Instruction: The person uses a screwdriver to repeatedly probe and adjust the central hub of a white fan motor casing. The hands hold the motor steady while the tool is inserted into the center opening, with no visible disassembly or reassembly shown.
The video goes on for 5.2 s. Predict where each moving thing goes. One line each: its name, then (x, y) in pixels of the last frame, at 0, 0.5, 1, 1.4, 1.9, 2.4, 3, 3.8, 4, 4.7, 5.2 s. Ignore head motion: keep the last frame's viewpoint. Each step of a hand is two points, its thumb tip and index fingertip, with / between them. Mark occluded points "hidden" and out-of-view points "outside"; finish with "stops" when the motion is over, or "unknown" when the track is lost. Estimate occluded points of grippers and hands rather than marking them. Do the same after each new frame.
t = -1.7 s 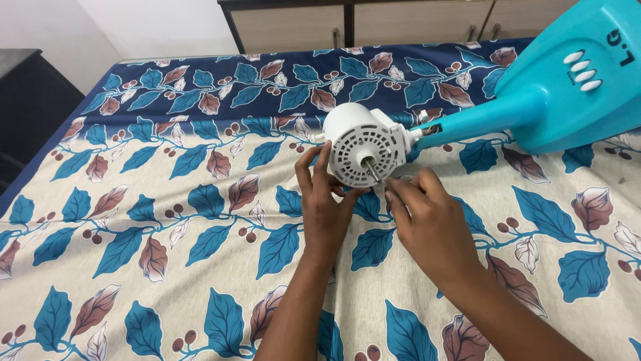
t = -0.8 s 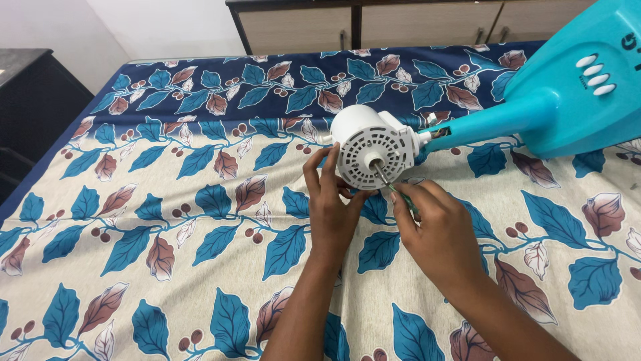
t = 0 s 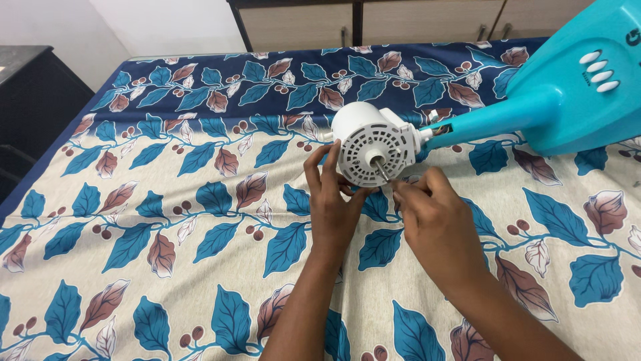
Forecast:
green-handled screwdriver: (392, 185) (395, 186) (393, 187) (400, 193) (401, 194) (399, 191) (396, 186) (397, 199) (402, 200) (403, 199) (414, 208)

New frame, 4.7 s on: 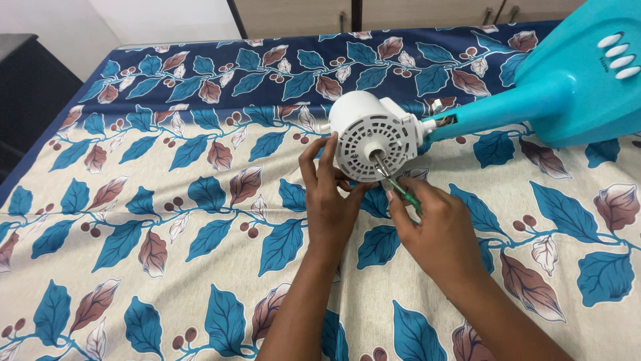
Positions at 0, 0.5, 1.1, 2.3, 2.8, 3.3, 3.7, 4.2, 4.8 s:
green-handled screwdriver: (405, 195) (416, 204) (413, 206) (414, 203) (414, 204) (415, 205) (415, 205) (405, 175) (395, 176)
right hand: (397, 196)/(402, 185) (404, 198)/(405, 186) (395, 201)/(396, 186) (402, 203)/(411, 198) (402, 204)/(411, 199) (401, 203)/(410, 200) (400, 203)/(409, 198) (400, 183)/(404, 163) (400, 196)/(400, 179)

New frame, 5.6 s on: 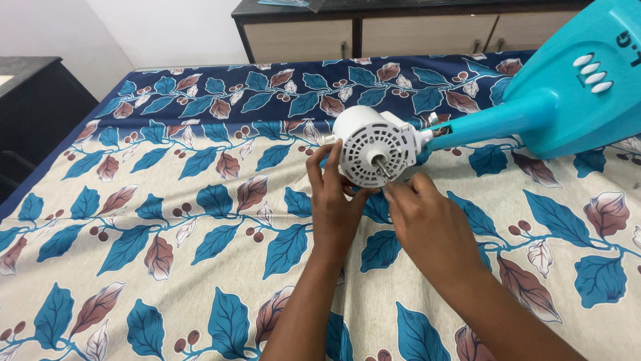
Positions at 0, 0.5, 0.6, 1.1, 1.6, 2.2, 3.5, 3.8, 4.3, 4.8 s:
green-handled screwdriver: (387, 185) (403, 203) (411, 205) (414, 203) (413, 200) (420, 207) (409, 194) (393, 181) stops
right hand: (389, 201)/(392, 190) (399, 211)/(402, 196) (406, 207)/(406, 193) (404, 208)/(406, 193) (403, 207)/(403, 187) (405, 202)/(405, 191) (397, 196)/(395, 179) (401, 195)/(393, 178) (399, 196)/(398, 183) (398, 197)/(403, 186)

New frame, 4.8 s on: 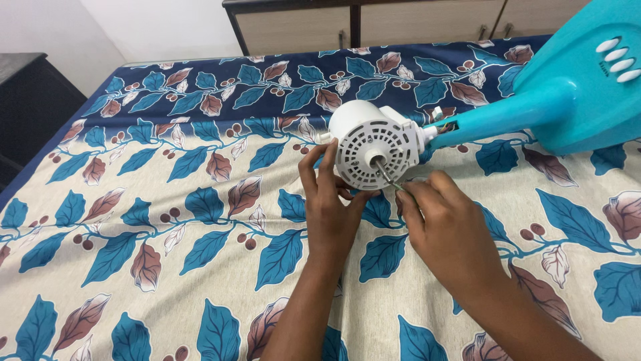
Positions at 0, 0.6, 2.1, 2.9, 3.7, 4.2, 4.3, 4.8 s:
green-handled screwdriver: (399, 188) (409, 196) (406, 198) (408, 196) (389, 186) (394, 185) stops
right hand: (401, 201)/(407, 189) (401, 200)/(405, 185) (402, 205)/(399, 190) (402, 202)/(402, 186) (407, 214)/(394, 187) (402, 207)/(399, 185) stops

